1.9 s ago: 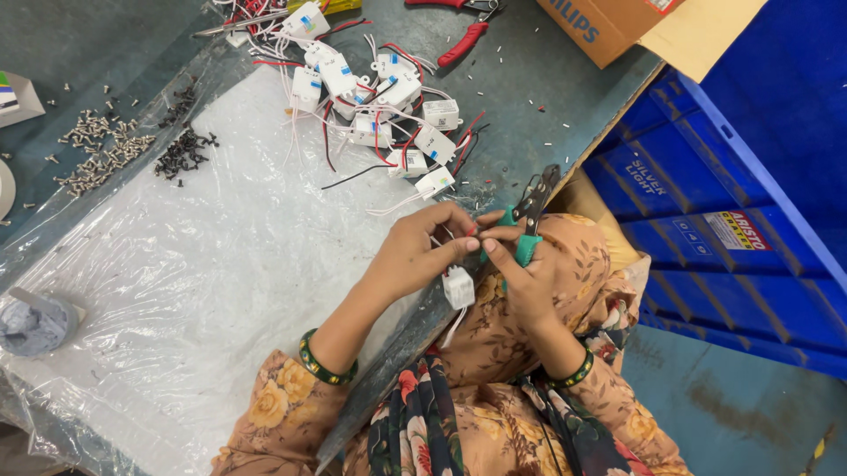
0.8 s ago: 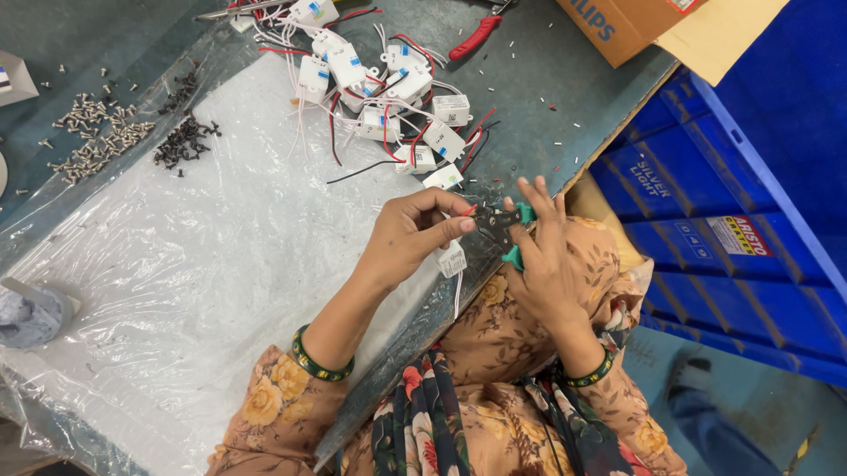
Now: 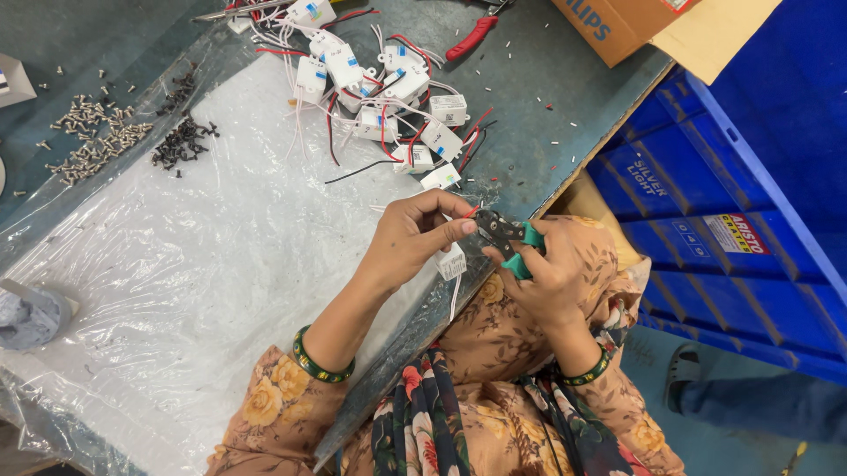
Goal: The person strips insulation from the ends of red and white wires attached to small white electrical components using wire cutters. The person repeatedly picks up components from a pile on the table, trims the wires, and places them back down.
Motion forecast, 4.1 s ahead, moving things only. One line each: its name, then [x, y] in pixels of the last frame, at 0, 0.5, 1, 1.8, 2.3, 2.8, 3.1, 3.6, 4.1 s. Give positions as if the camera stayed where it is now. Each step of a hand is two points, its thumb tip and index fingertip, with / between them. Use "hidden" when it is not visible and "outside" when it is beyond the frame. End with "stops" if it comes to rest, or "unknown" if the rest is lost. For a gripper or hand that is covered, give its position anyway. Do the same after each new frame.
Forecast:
green-handled wire stripper: [510, 239] [511, 239] [498, 261] [537, 233] [544, 204] [551, 197] [547, 202] [550, 206] [525, 236]
small white wired component: [451, 262] [453, 262] [433, 283] [437, 269] [447, 288] [441, 284] [442, 281] [451, 274] [445, 272]
left hand: [471, 228]/[470, 218] [475, 228]/[472, 221] [468, 231]/[469, 255] [470, 227]/[472, 241] [490, 252]/[490, 263] [482, 243]/[485, 259] [485, 245]/[485, 256] [480, 236]/[486, 237] [478, 228]/[483, 226]
right hand: [487, 249]/[512, 239] [495, 248]/[509, 237] [494, 292]/[469, 265] [525, 254]/[498, 238] [507, 241]/[503, 239] [518, 215]/[522, 193] [510, 234]/[507, 217] [506, 246]/[509, 238] [521, 257]/[515, 229]

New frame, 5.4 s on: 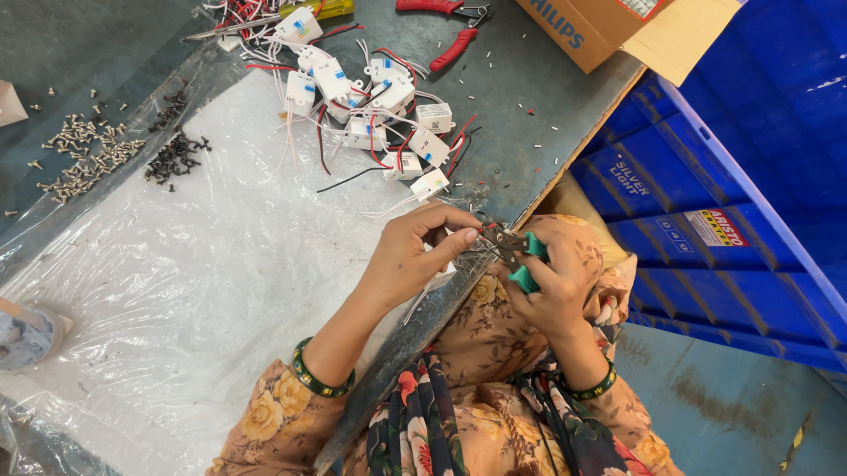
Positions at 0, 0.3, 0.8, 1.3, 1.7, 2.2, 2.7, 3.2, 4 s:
green-handled wire stripper: [515, 253] [516, 253] [501, 261] [496, 260] [544, 243] [509, 243] [506, 244] [508, 250] [506, 257]
left hand: [473, 237]/[479, 229] [475, 238]/[478, 232] [472, 241]/[465, 244] [468, 231]/[471, 233] [470, 234]/[475, 237] [474, 237]/[479, 238] [474, 237]/[473, 238] [472, 244]/[473, 239] [472, 248]/[476, 247]
right hand: [496, 266]/[518, 255] [497, 265]/[522, 260] [489, 285]/[484, 268] [522, 268]/[474, 246] [537, 262]/[511, 247] [511, 260]/[497, 239] [516, 279]/[492, 241] [515, 272]/[497, 244] [493, 275]/[504, 256]

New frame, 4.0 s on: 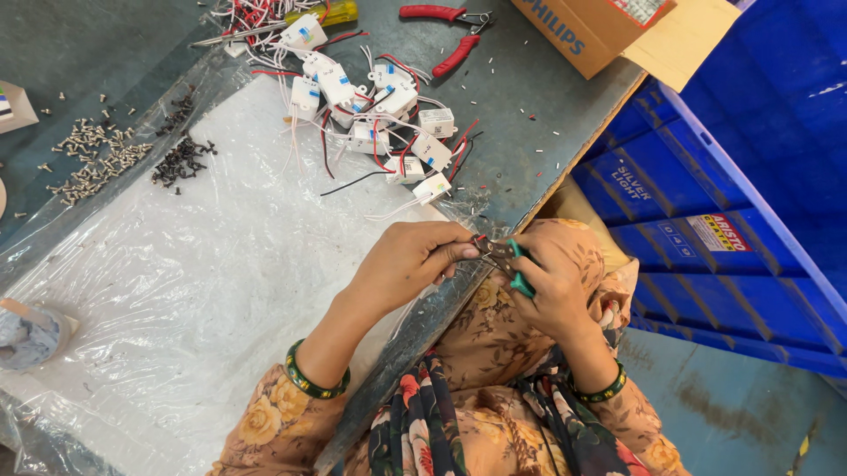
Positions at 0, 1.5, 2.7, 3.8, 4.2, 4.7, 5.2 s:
green-handled wire stripper: [507, 259] [500, 258] [543, 198] [583, 195] [536, 206] [522, 203] [507, 230]
small white wired component: [431, 188] [431, 188] [431, 188] [476, 231] [457, 260] [447, 296] [435, 305]
left hand: [472, 250]/[477, 249] [478, 238]/[487, 248] [434, 213]/[426, 178] [467, 242]/[463, 235] [464, 257]/[445, 250] [473, 260]/[470, 258] [467, 250]/[459, 249]
right hand: [494, 277]/[505, 258] [466, 300]/[472, 265] [511, 217]/[508, 205] [545, 211]/[549, 206] [499, 240]/[508, 233] [487, 244]/[487, 237] [476, 242]/[481, 232]

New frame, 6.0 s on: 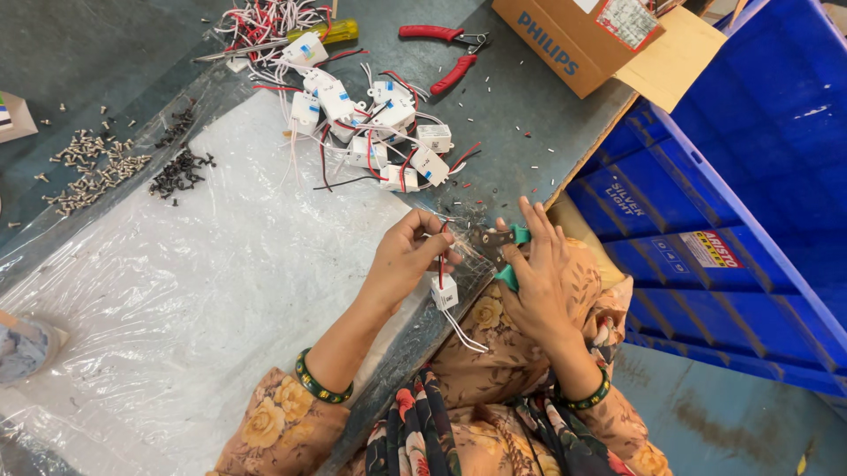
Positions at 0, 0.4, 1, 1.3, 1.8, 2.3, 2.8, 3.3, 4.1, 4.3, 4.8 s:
green-handled wire stripper: [500, 250] [501, 248] [497, 256] [499, 259] [502, 262] [490, 278] [544, 249] [510, 256] [498, 251] stops
small white wired component: [445, 291] [448, 284] [447, 289] [444, 290] [444, 289] [430, 295] [440, 274] [443, 274] [435, 287] stops
left hand: [448, 233]/[442, 234] [451, 232]/[454, 229] [460, 241]/[464, 238] [459, 241]/[463, 239] [460, 243]/[465, 238] [463, 245]/[462, 264] [446, 229]/[467, 227] [451, 228]/[451, 223] [458, 235]/[460, 233] [459, 235]/[460, 234] [462, 241]/[464, 235]
right hand: [505, 275]/[500, 248] [506, 275]/[502, 248] [505, 283]/[491, 249] [493, 279]/[501, 259] [486, 278]/[508, 272] [492, 306]/[467, 294] [553, 265]/[513, 266] [505, 285]/[506, 256] [497, 287]/[485, 231] [497, 286]/[486, 230] [492, 282]/[487, 238]

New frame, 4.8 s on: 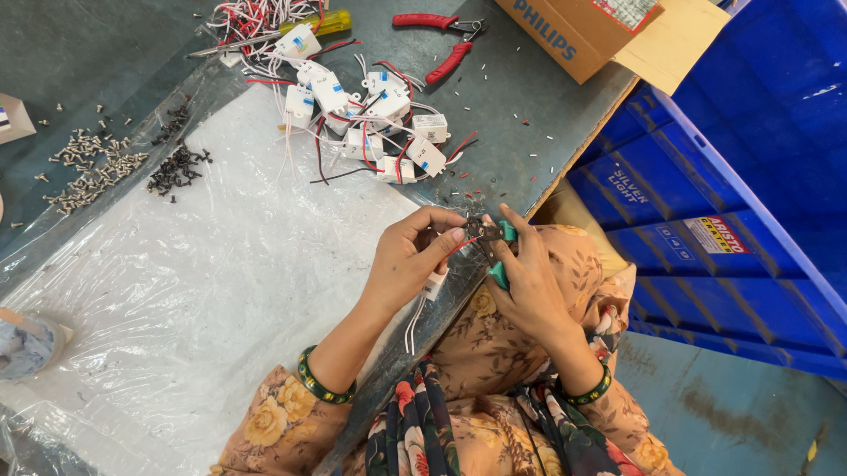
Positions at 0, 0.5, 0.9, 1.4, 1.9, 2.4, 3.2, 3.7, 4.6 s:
green-handled wire stripper: [494, 243] [497, 244] [497, 245] [498, 248] [499, 245] [512, 240] [499, 247] [519, 238] [501, 249]
small white wired component: [433, 283] [432, 283] [431, 283] [428, 282] [427, 282] [427, 279] [427, 274] [428, 272] [432, 263]
right hand: [490, 275]/[485, 231] [492, 268]/[497, 245] [501, 272]/[499, 239] [475, 276]/[503, 250] [495, 265]/[507, 251] [513, 264]/[492, 269] [502, 265]/[487, 264] [490, 272]/[483, 236] [507, 280]/[495, 244]

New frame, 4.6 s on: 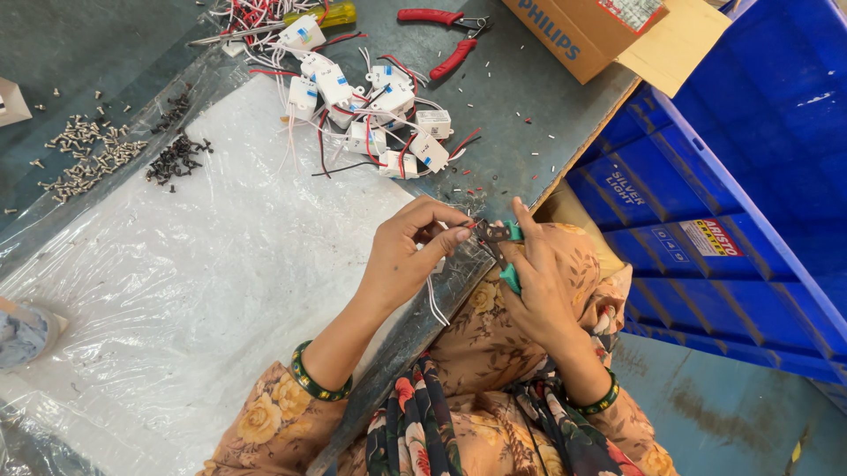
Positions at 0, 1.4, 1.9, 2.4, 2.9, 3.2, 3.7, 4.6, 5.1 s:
green-handled wire stripper: [503, 246] [544, 243] [512, 239] [503, 237] [500, 241] [502, 241] [502, 247] stops
right hand: [508, 278]/[496, 241] [550, 247]/[539, 289] [510, 262]/[505, 226] [508, 268]/[505, 224] [511, 264]/[501, 231] [510, 258]/[502, 227] [484, 260]/[502, 247] [499, 261]/[508, 254] [496, 261]/[507, 255]

